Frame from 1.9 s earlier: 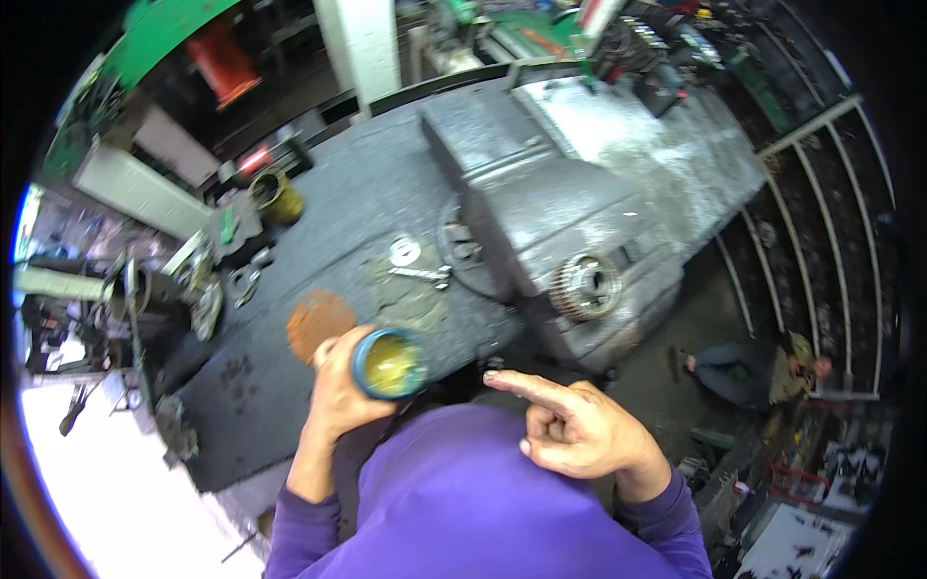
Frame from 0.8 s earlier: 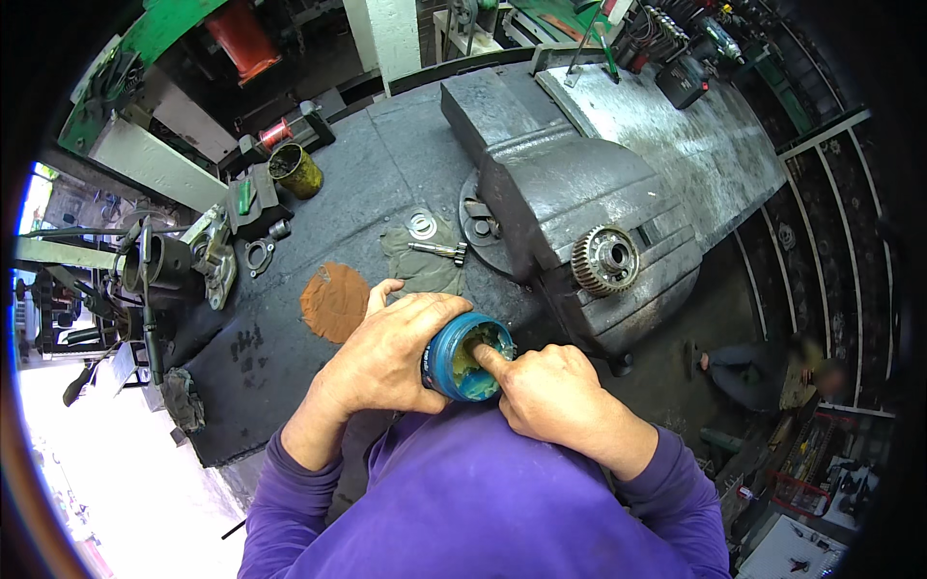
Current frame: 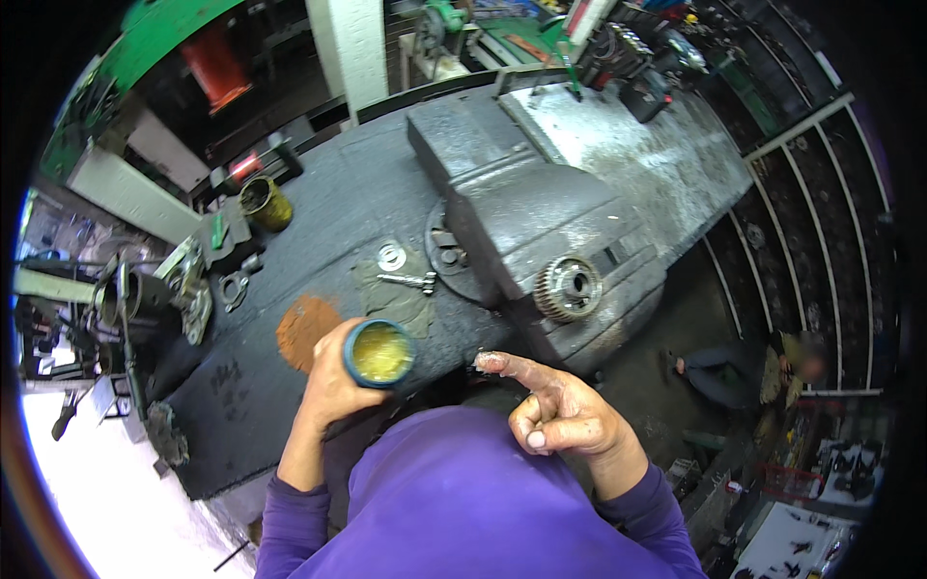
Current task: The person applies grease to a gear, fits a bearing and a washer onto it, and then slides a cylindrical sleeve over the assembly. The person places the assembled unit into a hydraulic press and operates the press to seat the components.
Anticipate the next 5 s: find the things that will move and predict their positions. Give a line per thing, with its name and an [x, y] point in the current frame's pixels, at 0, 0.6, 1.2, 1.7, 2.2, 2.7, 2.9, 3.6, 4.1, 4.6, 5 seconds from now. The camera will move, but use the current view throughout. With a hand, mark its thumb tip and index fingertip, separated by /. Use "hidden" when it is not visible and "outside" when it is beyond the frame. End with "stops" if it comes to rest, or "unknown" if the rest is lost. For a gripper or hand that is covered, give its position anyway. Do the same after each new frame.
blue grease jar: [380, 353] [363, 355] [347, 357] stops
left hand: [382, 392]/[361, 323] [438, 360]/[436, 248] [579, 315]/[564, 219] [575, 303]/[559, 210] [566, 319]/[552, 209] [570, 329]/[541, 214] [553, 337]/[516, 219] [556, 324]/[524, 204] [542, 334]/[536, 200] [554, 331]/[521, 205] [558, 331]/[527, 211]
right hand: [535, 445]/[482, 361] [585, 383]/[590, 301] [570, 369]/[593, 301] [611, 340]/[599, 288] [634, 313]/[593, 273] [674, 329]/[613, 257] [617, 350]/[587, 278] [607, 344]/[569, 288] [654, 302]/[596, 249] [630, 312]/[590, 273] [608, 345]/[594, 310]

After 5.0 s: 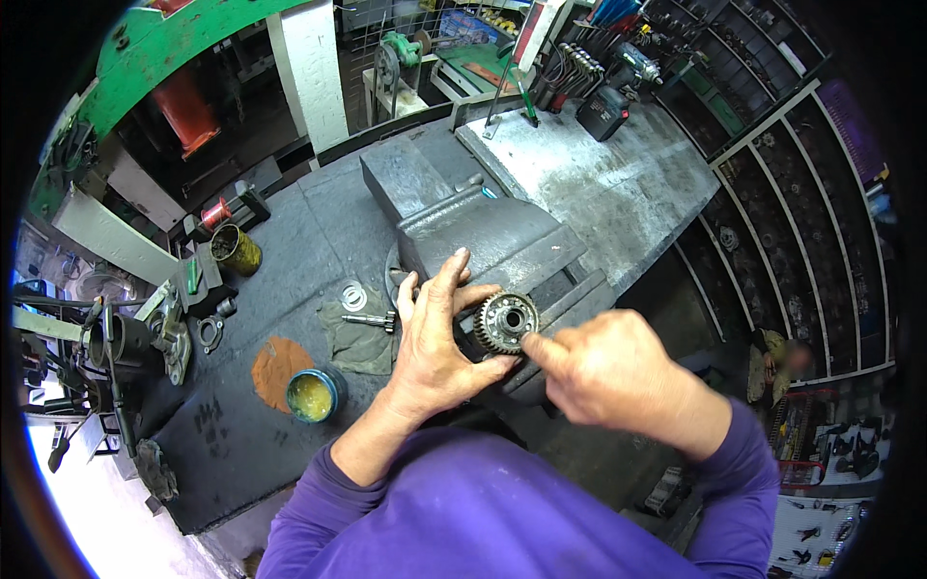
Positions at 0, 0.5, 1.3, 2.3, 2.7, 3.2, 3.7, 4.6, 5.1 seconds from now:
blue grease jar: [314, 395] [314, 395] [314, 395] [319, 344] [407, 572] outside outside outside outside
left hand: [507, 363]/[463, 252] [508, 369]/[501, 281] [431, 531]/[409, 529] [525, 577]/[534, 573] [483, 573]/[478, 577] outside outside outside outside
right hand: [554, 375]/[538, 341] [580, 368]/[588, 324] [584, 466]/[537, 456] [329, 374]/[313, 313] [288, 497]/[216, 476] outside outside outside outside

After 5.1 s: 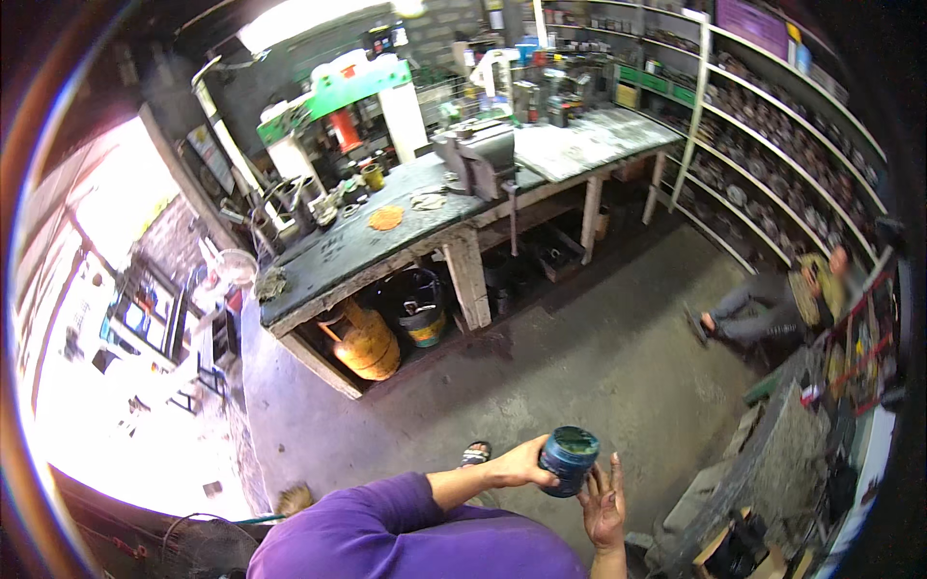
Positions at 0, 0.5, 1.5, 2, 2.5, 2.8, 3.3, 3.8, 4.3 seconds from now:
blue grease jar: [568, 460] [405, 283] [402, 168] stops
silver metal washer: [429, 188] [429, 188] [429, 188] [430, 190] [428, 175] [429, 163] [446, 143] [466, 121] [466, 122]
left hand: [557, 482]/[569, 444] [418, 312]/[408, 296] [412, 182]/[389, 182] [429, 200]/[426, 198] [426, 182]/[426, 187] [420, 171]/[428, 172] [451, 132]/[452, 123] [457, 140]/[460, 132] [467, 145]/[465, 134]
right hand: [615, 493]/[618, 455] [570, 432]/[591, 421] [586, 320]/[595, 325] [604, 277]/[611, 283] [593, 161]/[600, 155] [563, 145]/[570, 137] [530, 128]/[536, 118] [513, 129]/[516, 120] [478, 138]/[469, 120]

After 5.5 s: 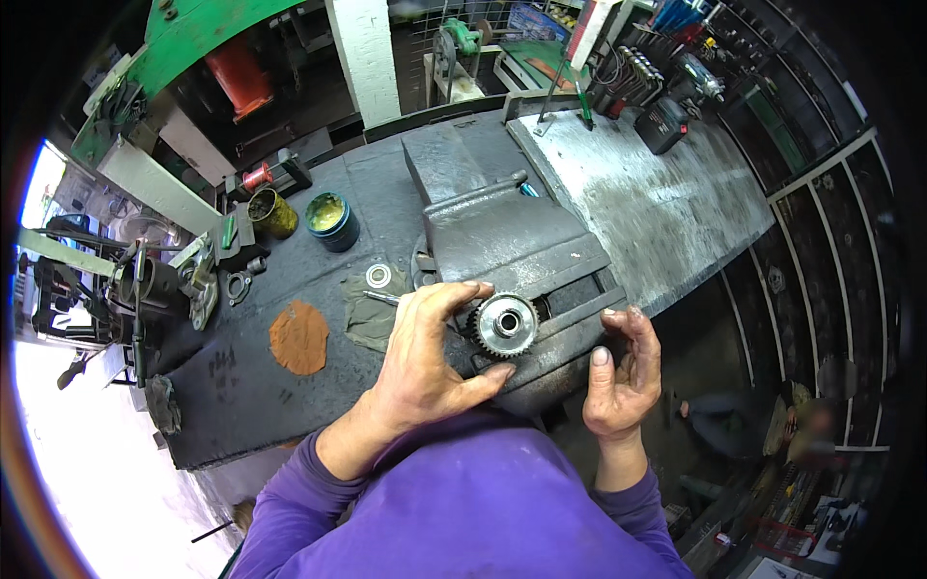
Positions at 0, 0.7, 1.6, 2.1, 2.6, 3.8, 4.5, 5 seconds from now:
toothed steel gear: [505, 326] [457, 293] [358, 339] [378, 332] [394, 335] [391, 343] [394, 340] [397, 338]
silver metal washer: [507, 323] hidden [362, 341] [386, 333] [400, 338] [396, 346] [400, 340] [403, 337]
left hand: [500, 367]/[469, 282] [449, 321]/[453, 245] [385, 370]/[312, 285] [386, 360]/[339, 281] [373, 344]/[379, 316] [375, 346]/[373, 311] [375, 340]/[370, 311] [379, 339]/[377, 319]
right hand: [595, 350]/[630, 308] [604, 349]/[636, 307] [391, 364]/[402, 312] [409, 307]/[373, 301] [410, 318]/[381, 314] [400, 344]/[410, 297] [407, 337]/[418, 299] [417, 327]/[397, 314]

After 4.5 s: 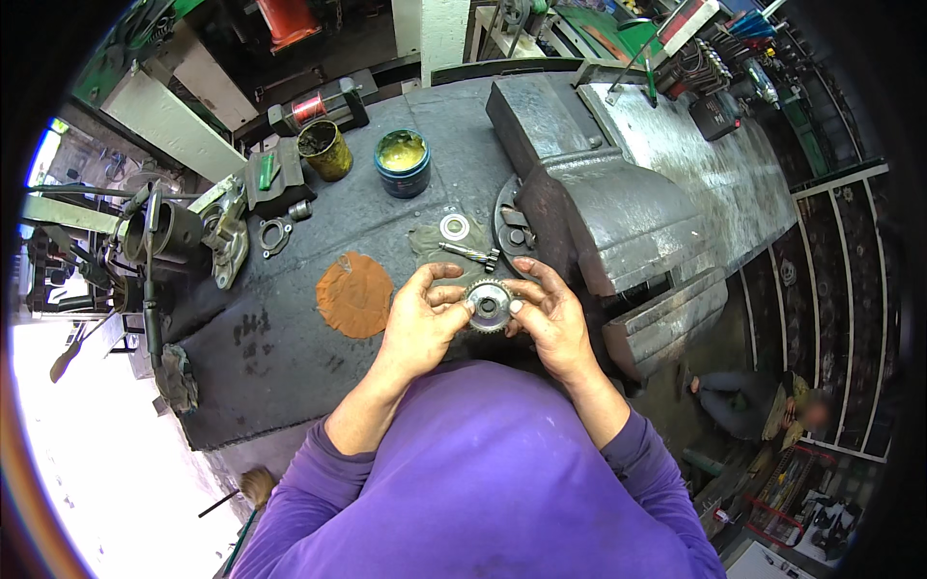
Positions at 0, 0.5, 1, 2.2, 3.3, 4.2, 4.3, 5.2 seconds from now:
toothed steel gear: [488, 305] [493, 304] [495, 300] [492, 303] [466, 311] [510, 298] [521, 307] [654, 340]
silver metal washer: [488, 305] [493, 302] [495, 298] [490, 303] [463, 311] [512, 300] [523, 313] hidden
left hand: [470, 305]/[457, 272] [474, 304]/[465, 282] [475, 302]/[467, 281] [495, 337]/[479, 272] [452, 276]/[480, 275] [451, 299]/[466, 277] [450, 301]/[464, 278] [594, 377]/[610, 370]
right hand: [510, 303]/[514, 262] [525, 293]/[492, 277] [528, 290]/[493, 281] [523, 295]/[494, 269] [459, 335]/[450, 282] [545, 279]/[494, 260] [558, 300]/[508, 267] [610, 351]/[654, 299]

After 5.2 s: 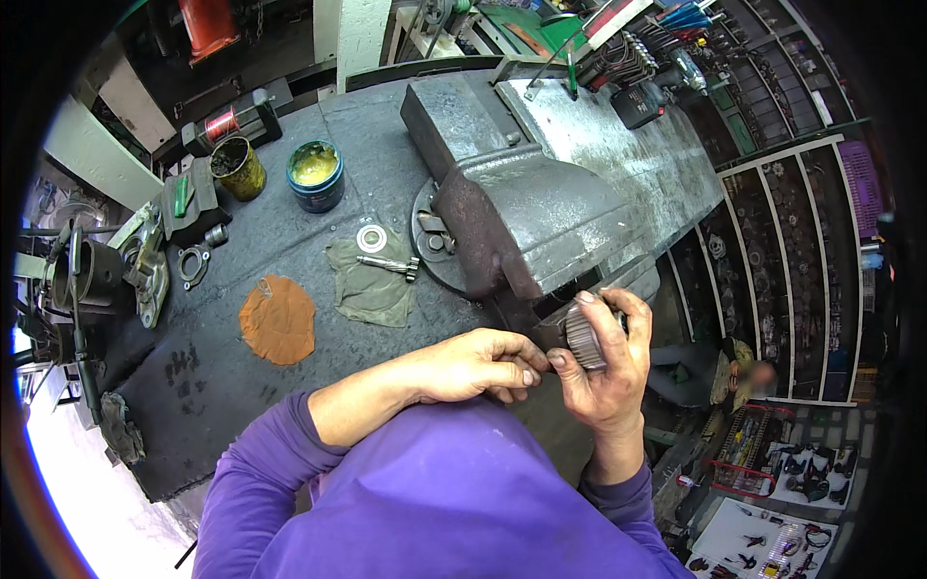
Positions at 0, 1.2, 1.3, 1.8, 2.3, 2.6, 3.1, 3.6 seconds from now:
toothed steel gear: [589, 336] [501, 314] [498, 312] [483, 315] [478, 322] [477, 325] [473, 326] [461, 320]
silver metal washer: hidden [504, 314] [501, 312] [483, 313] [474, 324] [471, 328] [466, 324] [461, 320]
left hand: [532, 379]/[546, 369] [464, 347]/[461, 279] [468, 356]/[465, 277] [472, 360]/[465, 276] [465, 360]/[465, 301] [461, 353]/[465, 311] [463, 348]/[468, 324] [450, 348]/[449, 277]
right hand: [544, 352]/[585, 296] [546, 282]/[480, 264] [541, 277]/[473, 264] [522, 285]/[465, 281] [512, 298]/[471, 275] [506, 307]/[471, 277] [493, 305]/[452, 288] [496, 294]/[453, 280]

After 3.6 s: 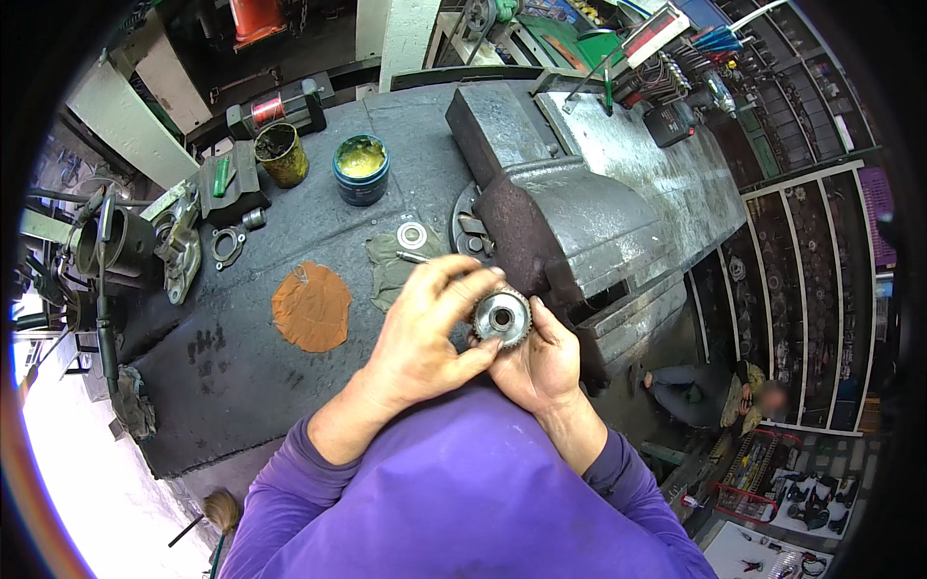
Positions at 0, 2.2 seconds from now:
toothed steel gear: [501, 318] [360, 307]
silver metal washer: [501, 318] [360, 307]
silver metal washer: [411, 234] [387, 287]
left hand: [490, 344]/[496, 275] [349, 318]/[349, 281]
right hand: [535, 296]/[494, 280] [409, 267]/[411, 263]

